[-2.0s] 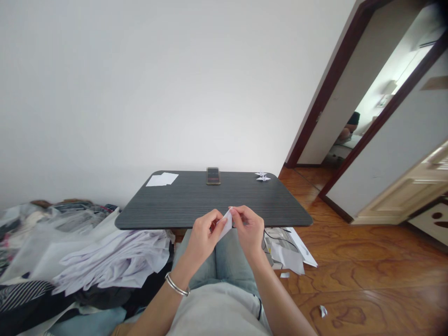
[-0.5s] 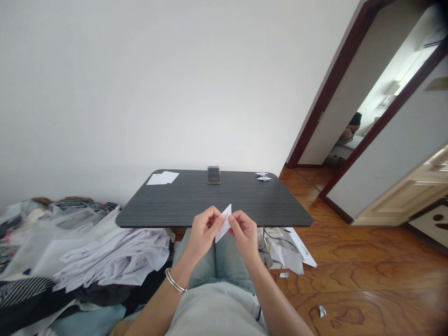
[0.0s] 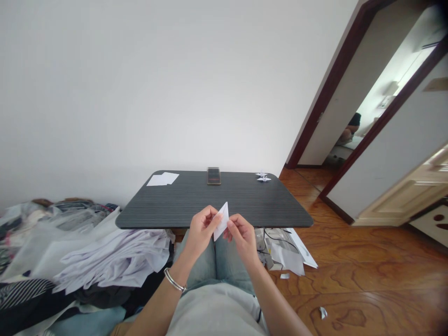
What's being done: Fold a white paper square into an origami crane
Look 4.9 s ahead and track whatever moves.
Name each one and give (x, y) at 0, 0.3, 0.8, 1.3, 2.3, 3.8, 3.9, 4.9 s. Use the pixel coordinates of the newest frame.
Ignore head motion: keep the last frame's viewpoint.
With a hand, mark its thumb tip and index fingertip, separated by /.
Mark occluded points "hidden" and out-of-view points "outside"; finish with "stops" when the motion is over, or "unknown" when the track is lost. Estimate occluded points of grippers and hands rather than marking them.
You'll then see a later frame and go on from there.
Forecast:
left hand: (223, 215)/(220, 223) (226, 223)/(226, 206) (224, 221)/(226, 206) (223, 211)/(221, 210) (223, 212)/(221, 218) stops
right hand: (228, 222)/(226, 228) (232, 217)/(230, 223) (229, 220)/(229, 209) (228, 224)/(223, 226) (227, 224)/(224, 229) (228, 212)/(227, 215) (228, 211)/(226, 215) (225, 214)/(226, 217)

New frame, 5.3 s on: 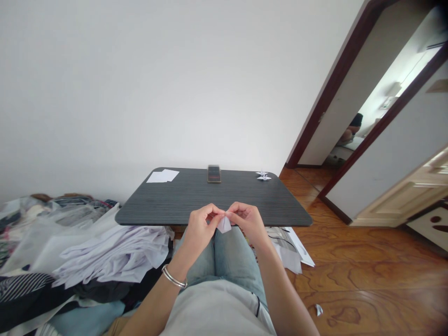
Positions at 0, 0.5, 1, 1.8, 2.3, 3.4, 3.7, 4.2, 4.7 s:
folded white origami paper: (224, 224) (225, 221) (225, 223) (225, 223) (219, 224) (222, 215) stops
left hand: (223, 215)/(224, 219) (225, 215)/(224, 219) (226, 216)/(223, 221) (226, 215)/(223, 220) (223, 210)/(219, 219) (221, 213)/(218, 203) (223, 217)/(222, 203) (219, 216)/(221, 205) (218, 210)/(217, 202)
right hand: (226, 215)/(228, 218) (231, 206)/(230, 213) (231, 207)/(230, 212) (230, 208)/(229, 214) (222, 219)/(225, 224) (224, 218)/(225, 206) (229, 212)/(226, 207) (229, 213)/(226, 213) (229, 209)/(228, 217)

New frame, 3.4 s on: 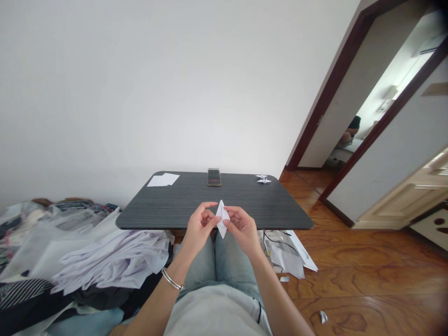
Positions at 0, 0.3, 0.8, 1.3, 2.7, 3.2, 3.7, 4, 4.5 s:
folded white origami paper: (222, 218) (223, 217) (224, 219) (222, 218) (218, 206) (219, 208) (219, 208) (217, 206) (220, 200)
left hand: (221, 216)/(218, 206) (223, 220)/(222, 207) (219, 219)/(221, 209) (218, 213)/(217, 205) (216, 204)/(216, 197) (218, 205)/(219, 199) (218, 204)/(219, 208) (215, 202)/(214, 209) (219, 209)/(215, 192)
right hand: (224, 221)/(224, 209) (229, 215)/(226, 210) (229, 216)/(226, 216) (229, 212)/(228, 220) (224, 204)/(220, 201) (222, 203)/(222, 209) stops

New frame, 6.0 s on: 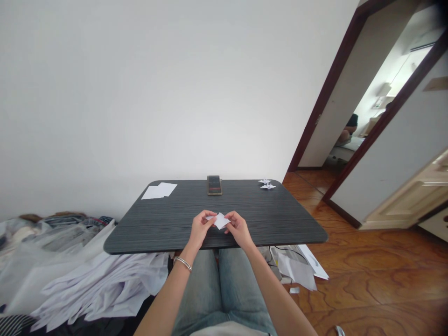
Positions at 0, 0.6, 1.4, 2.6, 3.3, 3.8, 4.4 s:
left hand: (217, 218)/(216, 216) (217, 220)/(218, 215) (222, 223)/(219, 217) (215, 225)/(217, 222) stops

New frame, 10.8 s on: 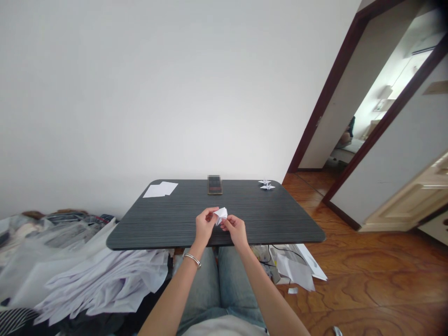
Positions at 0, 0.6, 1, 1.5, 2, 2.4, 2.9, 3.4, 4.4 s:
left hand: (216, 215)/(219, 210) (215, 215)/(217, 214) (217, 215)/(217, 215) (220, 217)/(221, 219) (220, 215)/(220, 216) (218, 216)/(219, 215) (219, 216)/(220, 214) (220, 214)/(222, 213) (224, 218)/(223, 212)
right hand: (222, 218)/(222, 222) (227, 217)/(225, 214) stops

